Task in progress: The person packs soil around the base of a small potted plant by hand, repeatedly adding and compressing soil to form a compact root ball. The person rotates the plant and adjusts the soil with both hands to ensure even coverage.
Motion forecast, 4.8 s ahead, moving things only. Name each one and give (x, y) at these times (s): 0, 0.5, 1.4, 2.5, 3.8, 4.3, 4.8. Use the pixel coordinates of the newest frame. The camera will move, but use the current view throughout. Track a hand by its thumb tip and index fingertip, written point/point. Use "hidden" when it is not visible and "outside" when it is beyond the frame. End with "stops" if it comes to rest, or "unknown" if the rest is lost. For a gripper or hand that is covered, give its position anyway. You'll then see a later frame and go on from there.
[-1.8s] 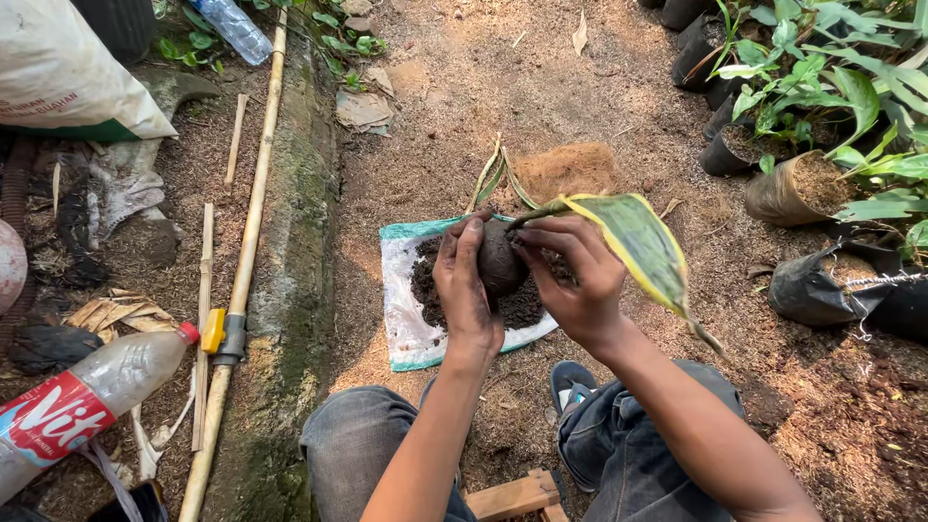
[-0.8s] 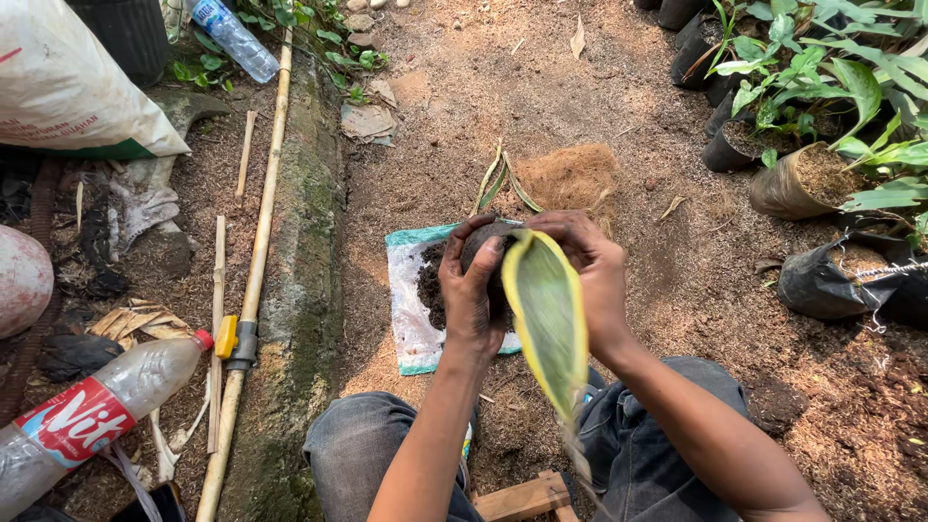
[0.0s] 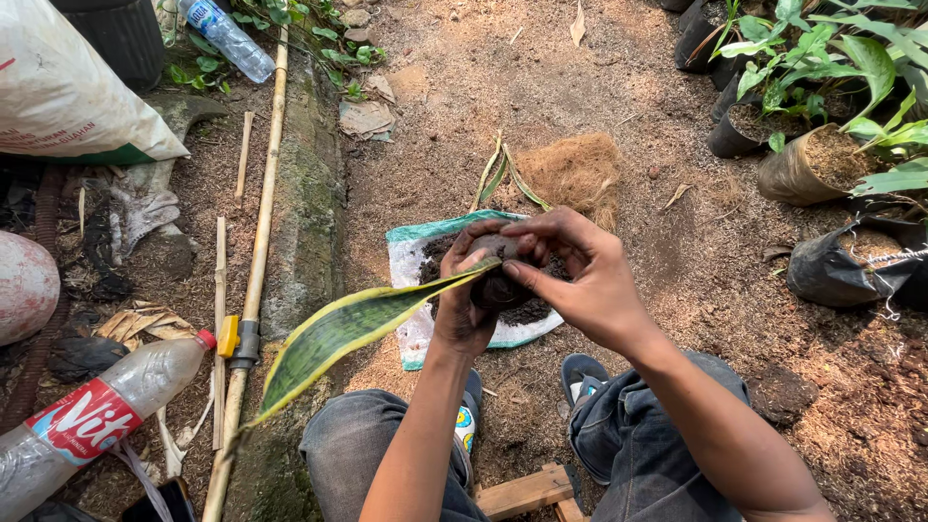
snake plant with soil root ball: (497, 271) (520, 271) (509, 252) (527, 240) (539, 220) (530, 224) (540, 233)
left hand: (482, 250)/(498, 223) (498, 255)/(511, 226) (501, 241)/(492, 213) (511, 235)/(523, 208) (522, 227)/(529, 197) (512, 232)/(520, 201) (530, 243)/(539, 212)
right hand: (513, 271)/(512, 238) (538, 266)/(524, 245) (520, 255)/(517, 232) (535, 263)/(540, 234) (547, 256)/(553, 229) (534, 259)/(551, 218) (544, 278)/(546, 230)

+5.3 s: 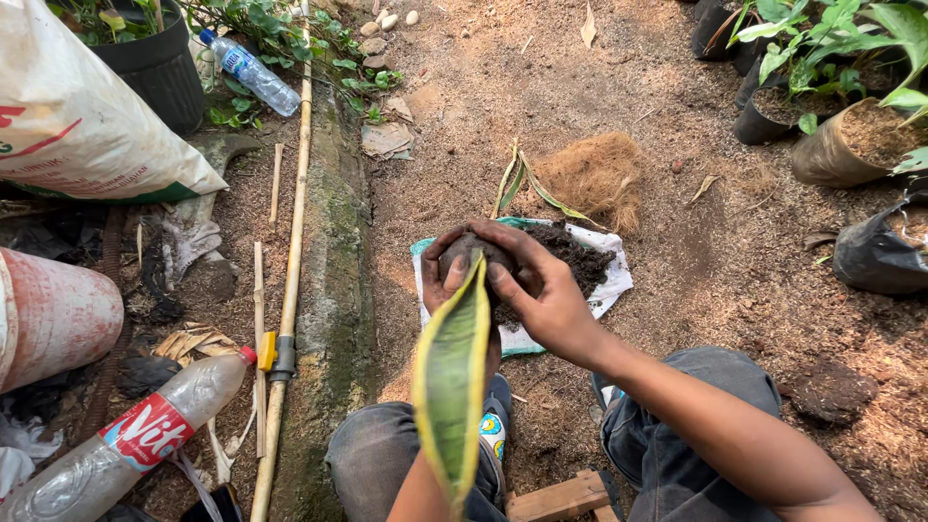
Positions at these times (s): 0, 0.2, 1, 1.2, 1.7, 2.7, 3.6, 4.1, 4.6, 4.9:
snake plant with soil root ball: (477, 261) (479, 269) (440, 280) (444, 280) (448, 281) (463, 287) (460, 286) (486, 248) (472, 251) (461, 245)
left hand: (460, 256)/(455, 232) (469, 275)/(459, 247) (437, 281)/(428, 255) (444, 276)/(428, 257) (445, 274)/(435, 253) (446, 287)/(448, 260) (453, 286)/(440, 263) (469, 253)/(472, 218) (458, 259)/(454, 225) (428, 251)/(423, 211)
right hand: (492, 273)/(480, 229) (482, 274)/(473, 235) (467, 278)/(436, 238) (464, 271)/(441, 251) (471, 273)/(450, 255) (478, 289)/(470, 252) (467, 282)/(473, 254) (503, 247)/(496, 220) (471, 271)/(478, 232) (477, 259)/(475, 229)

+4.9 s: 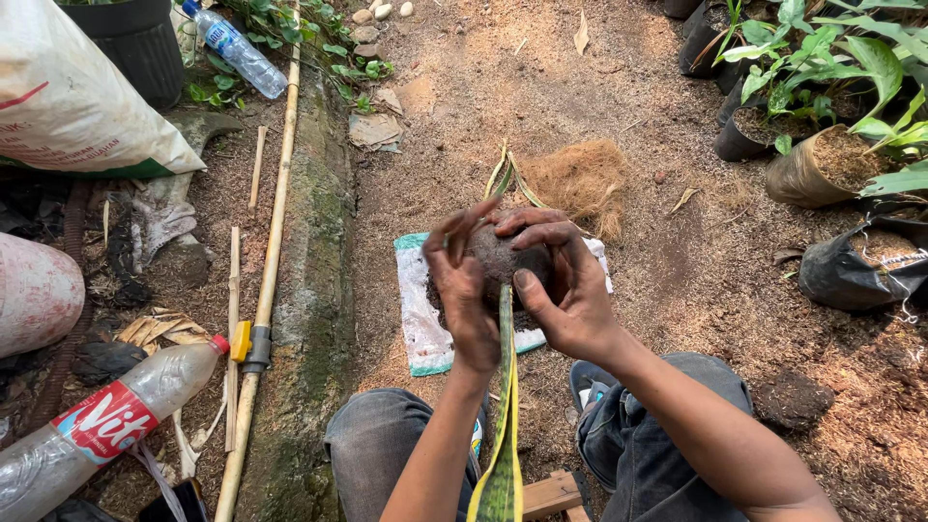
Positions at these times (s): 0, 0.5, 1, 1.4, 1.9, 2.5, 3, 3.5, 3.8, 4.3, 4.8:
snake plant with soil root ball: (506, 260) (487, 257) (499, 262) (493, 258) (498, 257) (486, 242) (476, 248) (468, 241) (479, 241) stops
left hand: (475, 266)/(466, 223) (468, 269)/(472, 223) (498, 272)/(496, 228) (498, 265)/(494, 223) (480, 252)/(497, 220) (444, 232)/(468, 203) (443, 237)/(458, 206) (459, 236)/(453, 213) (475, 235)/(463, 210) (480, 241)/(463, 220) (477, 237)/(460, 211)
right hand: (520, 275)/(521, 245) (514, 260)/(499, 219) (523, 268)/(516, 229) (515, 266)/(504, 239) (520, 258)/(510, 236) (488, 283)/(478, 240) (483, 281)/(476, 245) (488, 265)/(496, 226) (504, 254)/(513, 218) (526, 253)/(521, 230) (523, 220)/(525, 188)

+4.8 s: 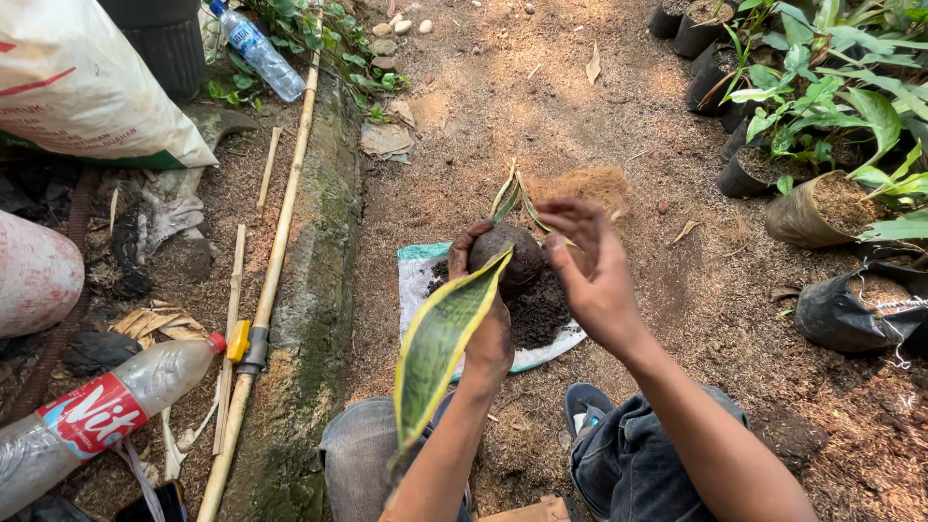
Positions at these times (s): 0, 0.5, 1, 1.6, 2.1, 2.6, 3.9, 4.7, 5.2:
snake plant with soil root ball: (506, 257) (510, 254) (505, 250) (512, 249) (504, 259) (505, 271) (359, 258) (357, 255) (372, 267)
left hand: (501, 255)/(484, 227) (505, 259)/(492, 229) (517, 261)/(492, 227) (513, 268)/(494, 226) (508, 267)/(484, 234) (489, 272)/(480, 236) (327, 252)/(347, 241) (326, 259)/(344, 250) (341, 267)/(358, 255)
right hand: (550, 241)/(553, 209) (530, 263)/(522, 236) (531, 268)/(517, 234) (532, 274)/(534, 248) (532, 278)/(534, 254) (599, 226)/(655, 166) (483, 305)/(484, 299) (451, 306)/(455, 297) (484, 296)/(490, 295)

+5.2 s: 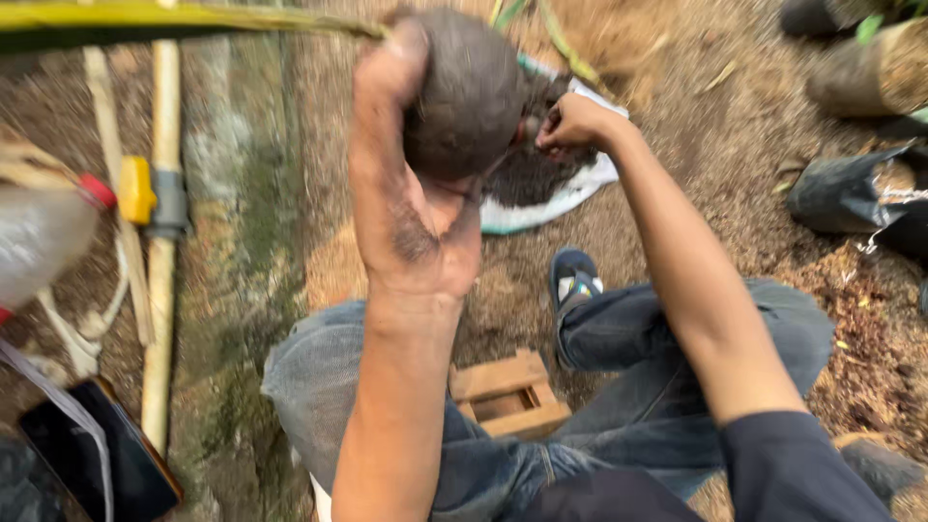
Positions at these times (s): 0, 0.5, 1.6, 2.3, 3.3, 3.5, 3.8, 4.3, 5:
snake plant with soil root ball: (457, 96) (648, 155) (703, 164) (683, 188) (698, 165) (696, 168) (694, 176) (690, 196) (721, 225)
left hand: (389, 89)/(412, 59) (634, 132)/(613, 84) (676, 133)/(666, 89) (648, 161)/(638, 114) (686, 168)/(661, 97) (678, 167)/(655, 104) (695, 185)/(655, 117) (694, 214)/(663, 145) (722, 255)/(681, 162)
right hand: (533, 146)/(539, 144) (755, 148)/(767, 117) (725, 215)/(746, 163) (703, 230)/(742, 189) (702, 217)/(757, 182) (704, 214)/(763, 172) (680, 224)/(735, 191) (670, 268)/(704, 226) (729, 281)/(740, 248)

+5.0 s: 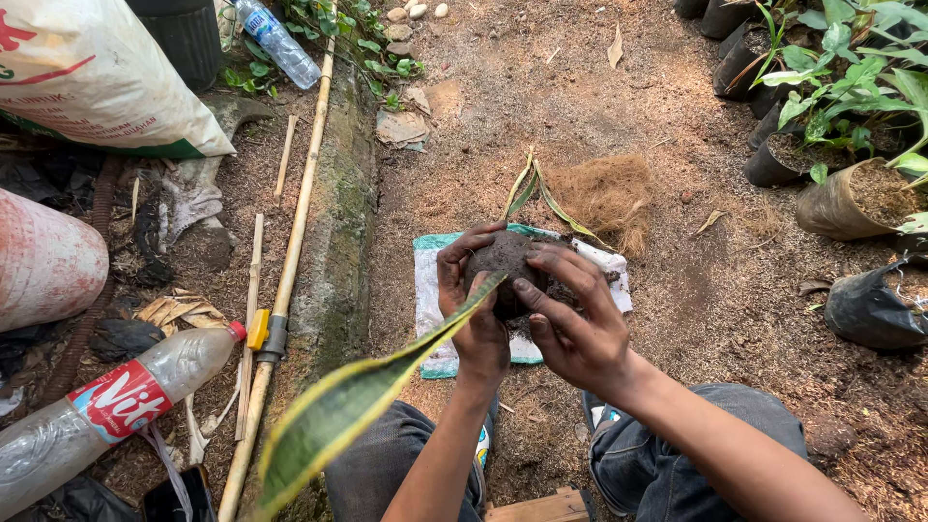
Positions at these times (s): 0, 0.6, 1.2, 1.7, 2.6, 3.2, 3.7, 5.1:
snake plant with soil root ball: (503, 271) (522, 271) (530, 288) (541, 281) (580, 287) (654, 354) (560, 318) (545, 259)
left hand: (484, 281)/(483, 241) (501, 274)/(516, 249) (546, 289)/(545, 263) (554, 292)/(553, 256) (562, 270)/(573, 247) (644, 313)/(656, 301) (541, 262)/(555, 269) (510, 216)/(537, 206)
right hand: (529, 310)/(520, 284) (568, 346)/(563, 320) (607, 303)/(583, 261) (629, 292)/(602, 247) (568, 312)/(580, 279) (660, 364)/(681, 333) (568, 312)/(590, 288) (525, 289)/(572, 233)

